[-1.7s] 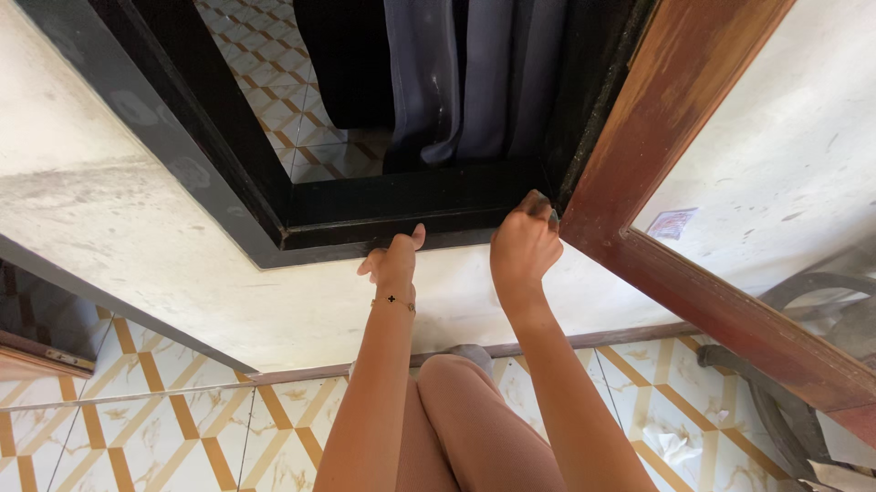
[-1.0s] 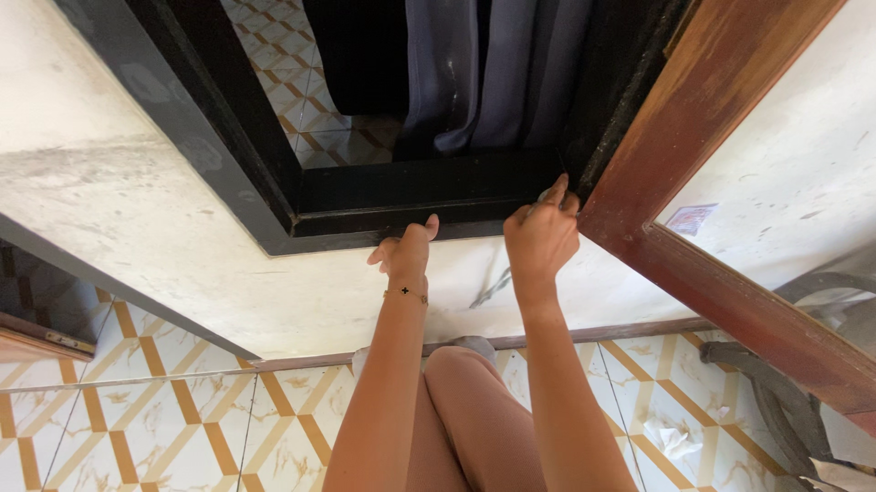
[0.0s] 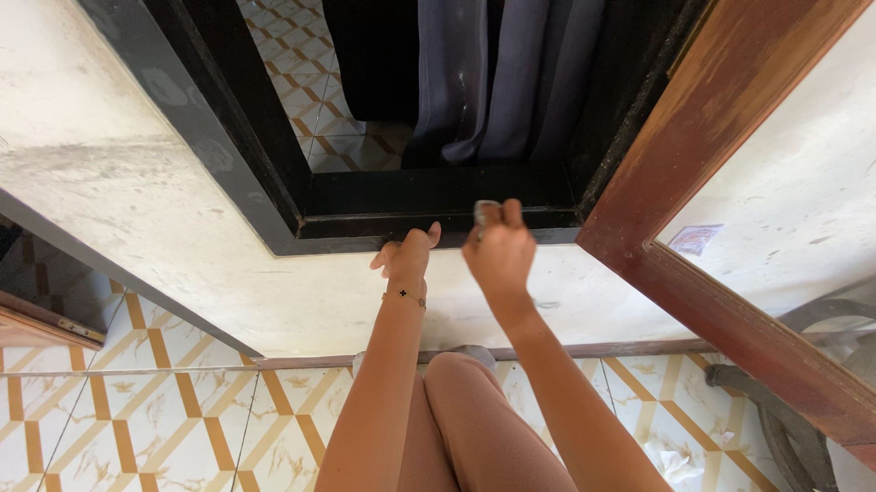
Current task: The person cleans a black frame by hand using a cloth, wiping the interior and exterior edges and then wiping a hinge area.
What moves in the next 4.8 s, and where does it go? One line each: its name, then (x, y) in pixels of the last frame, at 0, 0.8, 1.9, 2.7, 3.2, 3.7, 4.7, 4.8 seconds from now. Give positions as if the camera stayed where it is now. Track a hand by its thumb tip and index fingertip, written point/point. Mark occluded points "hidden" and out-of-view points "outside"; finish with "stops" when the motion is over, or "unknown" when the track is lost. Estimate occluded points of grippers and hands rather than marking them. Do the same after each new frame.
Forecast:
pale blue-grey cloth with strings: (486, 213) (567, 226) (555, 207) (570, 239) (528, 288) (538, 165) (402, 225) (404, 241)
left hand: (435, 230)/(376, 264) (475, 245)/(496, 260) (500, 237)/(511, 246) (475, 249)/(482, 240) (469, 244)/(475, 238) (388, 210)/(371, 184) (376, 235)/(366, 221) (367, 237)/(357, 217)
right hand: (486, 226)/(489, 211) (543, 225)/(545, 215) (541, 227)/(544, 212) (542, 269)/(540, 248) (514, 253)/(518, 237) (522, 171)/(538, 145) (434, 191)/(410, 194) (438, 202)/(409, 211)

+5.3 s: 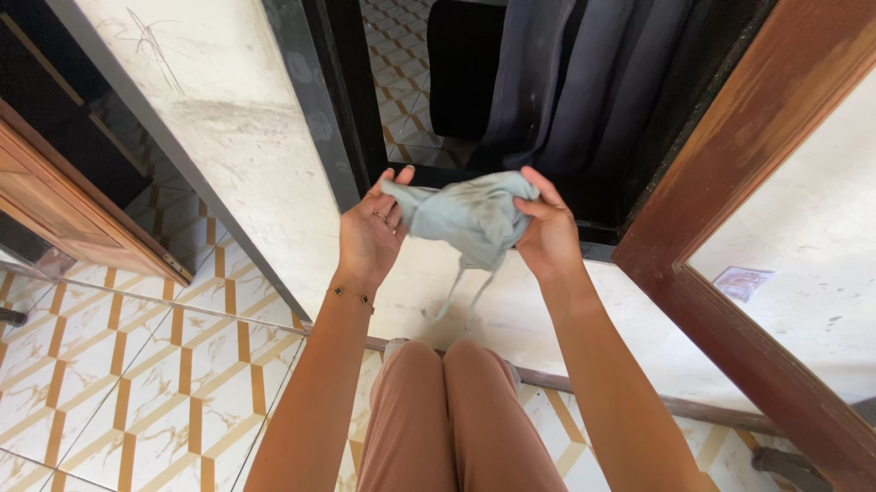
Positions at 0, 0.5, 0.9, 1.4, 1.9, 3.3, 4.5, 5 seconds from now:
pale blue-grey cloth with strings: (468, 216) (483, 242) (446, 241) (462, 248) (455, 258) (466, 190) (465, 205) (471, 208)
left hand: (386, 198)/(390, 172) (456, 223)/(466, 212) (433, 203)/(427, 196) (466, 232)/(465, 210) (415, 238)/(433, 257) (427, 180)/(406, 141) (479, 248)/(472, 212) (481, 218)/(458, 201)
right hand: (519, 200)/(524, 167) (497, 215)/(470, 170) (468, 221)/(477, 229) (478, 187)/(461, 200) (467, 224)/(448, 199) (533, 151)/(526, 145) (499, 213)/(499, 198) (465, 187)/(471, 175)

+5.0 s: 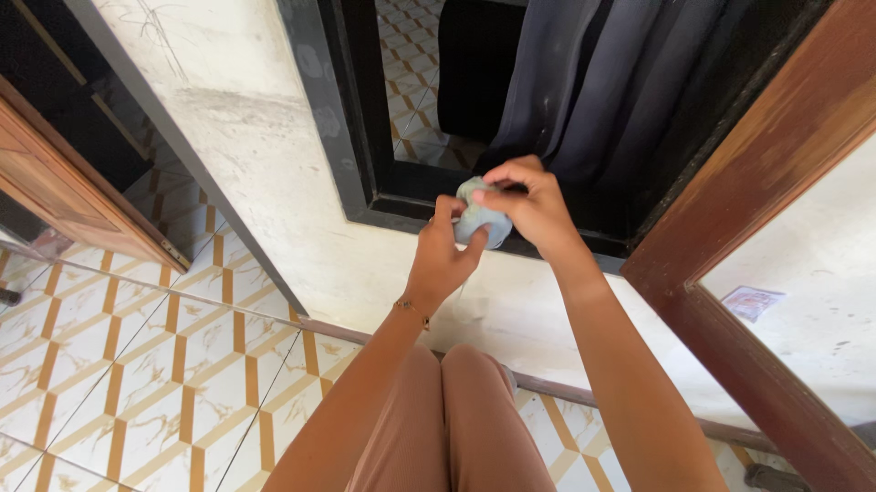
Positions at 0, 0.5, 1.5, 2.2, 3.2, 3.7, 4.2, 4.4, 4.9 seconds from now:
pale blue-grey cloth with strings: (480, 215) (515, 191) (411, 180) (375, 190) (395, 180) (393, 154) (396, 149) (397, 148) (390, 167)
left hand: (490, 226)/(467, 207) (457, 211)/(437, 198) (342, 169)/(327, 139) (368, 147)/(300, 107) stops
right hand: (475, 194)/(482, 181) (509, 180)/(525, 168) (370, 182)/(374, 170) (371, 196)/(363, 181) (389, 188)/(386, 170) (389, 156)/(390, 147) (394, 158)/(396, 138) (394, 154)/(400, 138) (388, 171)/(388, 162)

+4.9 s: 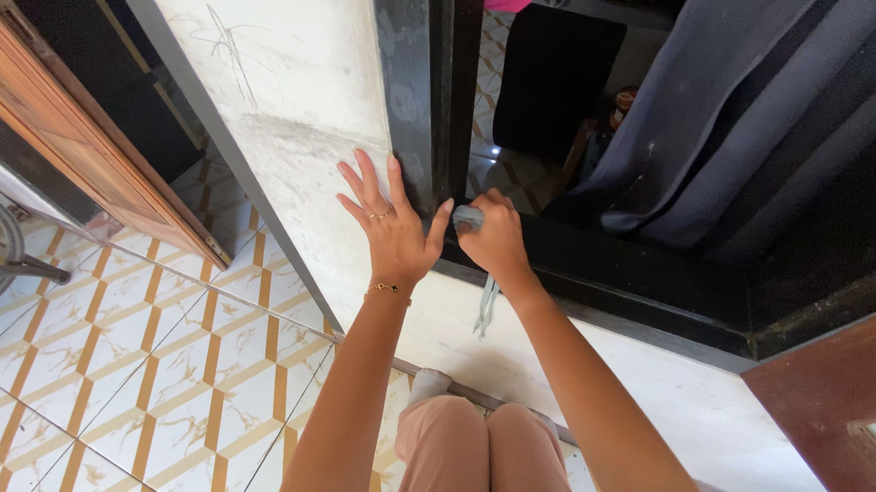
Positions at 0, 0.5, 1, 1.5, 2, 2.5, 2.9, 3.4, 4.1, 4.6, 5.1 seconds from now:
pale blue-grey cloth with strings: (469, 217) (474, 211) (477, 192) (524, 229) (601, 229) (596, 256) (610, 232) (624, 234) (491, 186) (591, 215) (657, 223)
left hand: (449, 203)/(387, 156) (449, 204)/(387, 157) (449, 203)/(389, 156) (452, 207)/(391, 160) (551, 234)/(560, 228) (561, 226)/(558, 206) (561, 230)/(556, 217) (540, 226)/(545, 199) (531, 239)/(539, 228) (532, 244)/(546, 229) (535, 243)/(558, 215)
right hand: (466, 221)/(467, 211) (475, 217)/(472, 200) (476, 199)/(480, 178) (525, 235)/(521, 218) (592, 230)/(601, 222) (594, 260)/(594, 246) (603, 232)/(606, 216) (620, 243)/(618, 222) (486, 191)/(482, 181) (592, 222)/(587, 214) (668, 194)/(647, 187)

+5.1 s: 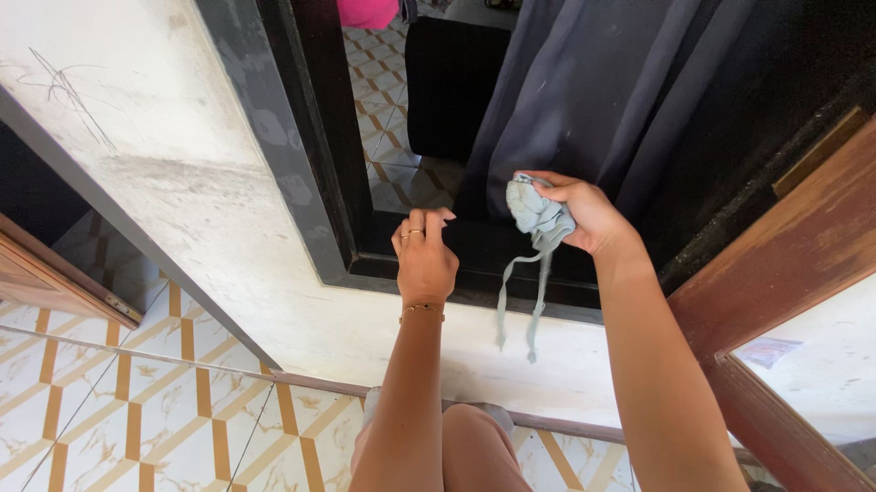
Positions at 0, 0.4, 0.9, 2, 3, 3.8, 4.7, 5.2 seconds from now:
pale blue-grey cloth with strings: (537, 210) (529, 210) (583, 278) (551, 236) (480, 247) (532, 291) (483, 304) (371, 288)
left hand: (434, 246)/(448, 217) (439, 239)/(445, 203) (440, 229)/(442, 200) (438, 232)/(444, 205) (442, 230)/(442, 206) (396, 283)/(375, 271) (346, 302)/(331, 301) (318, 306)/(315, 300)
right hand: (539, 184)/(523, 180) (526, 205)/(522, 194) (571, 217)/(580, 221) (548, 241)/(547, 229) (476, 252)/(471, 228) (528, 292)/(528, 280) (480, 317)/(474, 311) (380, 309)/(343, 291)

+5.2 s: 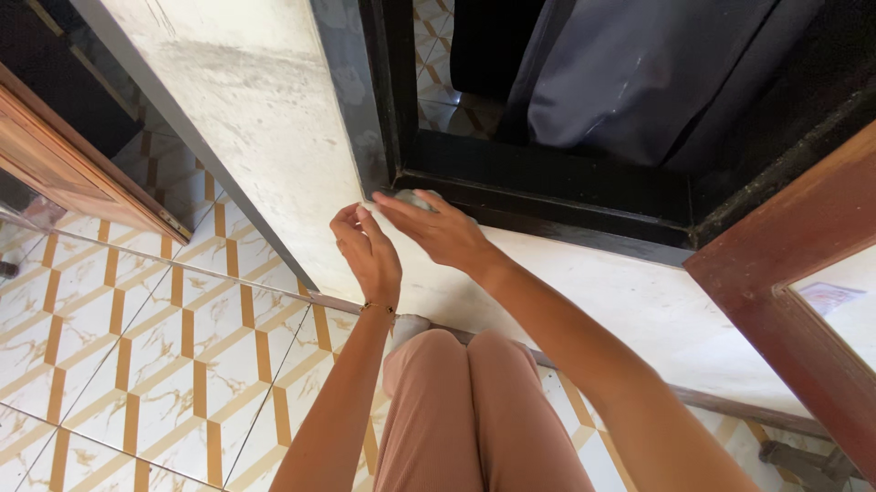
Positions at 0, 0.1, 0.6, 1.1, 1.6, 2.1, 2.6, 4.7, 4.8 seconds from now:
pale blue-grey cloth with strings: (413, 201) (410, 197) (617, 213) (610, 181) (621, 162) (607, 165) (578, 102) hidden hidden
left hand: (363, 210)/(359, 207) (365, 207)/(363, 205) (486, 211)/(480, 196) (535, 158)/(536, 130) (542, 166)/(533, 133) (525, 155)/(519, 133) (478, 44)/(508, 43) unknown
right hand: (421, 223)/(387, 201) (413, 220)/(378, 199) (600, 221)/(610, 188) (547, 157)/(556, 128) (594, 165)/(600, 157) (594, 172)/(593, 156) (592, 61)/(570, 53) unknown

